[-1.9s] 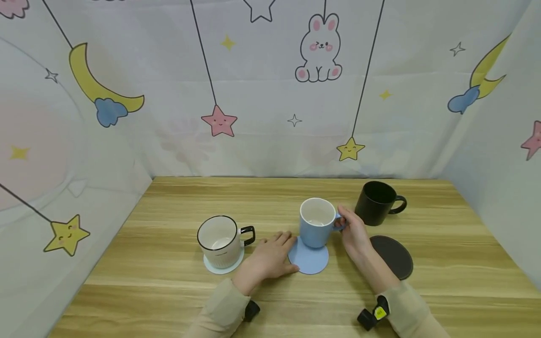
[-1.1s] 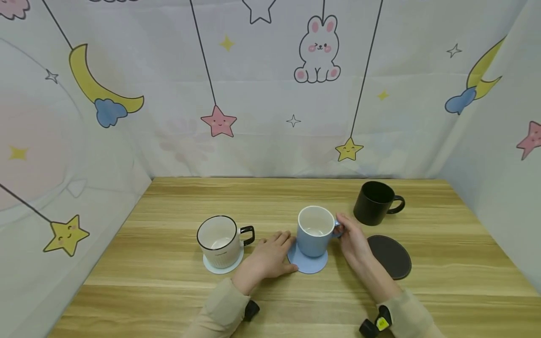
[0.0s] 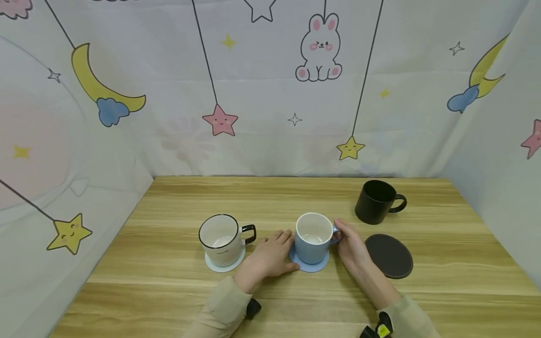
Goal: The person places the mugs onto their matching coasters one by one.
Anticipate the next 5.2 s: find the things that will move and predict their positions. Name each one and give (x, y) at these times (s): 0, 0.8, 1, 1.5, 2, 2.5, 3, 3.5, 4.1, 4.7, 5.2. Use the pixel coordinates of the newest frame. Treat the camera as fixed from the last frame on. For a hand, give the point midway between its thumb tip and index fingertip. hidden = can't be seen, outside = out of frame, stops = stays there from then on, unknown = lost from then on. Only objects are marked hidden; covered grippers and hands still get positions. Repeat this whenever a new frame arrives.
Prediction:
right hand: (332, 226) (331, 228) (331, 227) (329, 228) (327, 228) (331, 219) (341, 222) (350, 226) (364, 222) (372, 220) (378, 217)

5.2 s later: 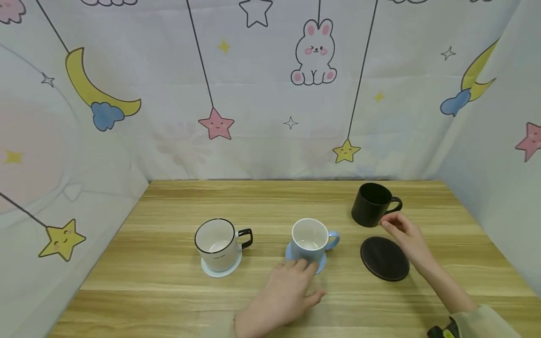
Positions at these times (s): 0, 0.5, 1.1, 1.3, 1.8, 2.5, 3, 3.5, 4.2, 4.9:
left hand: (314, 278) (328, 277) (340, 271) (344, 268) (352, 263) (362, 255) stops
right hand: (374, 220) (382, 217) (386, 212) (388, 209) (392, 202) (396, 197) (392, 197) (391, 195) (387, 194) (386, 195)

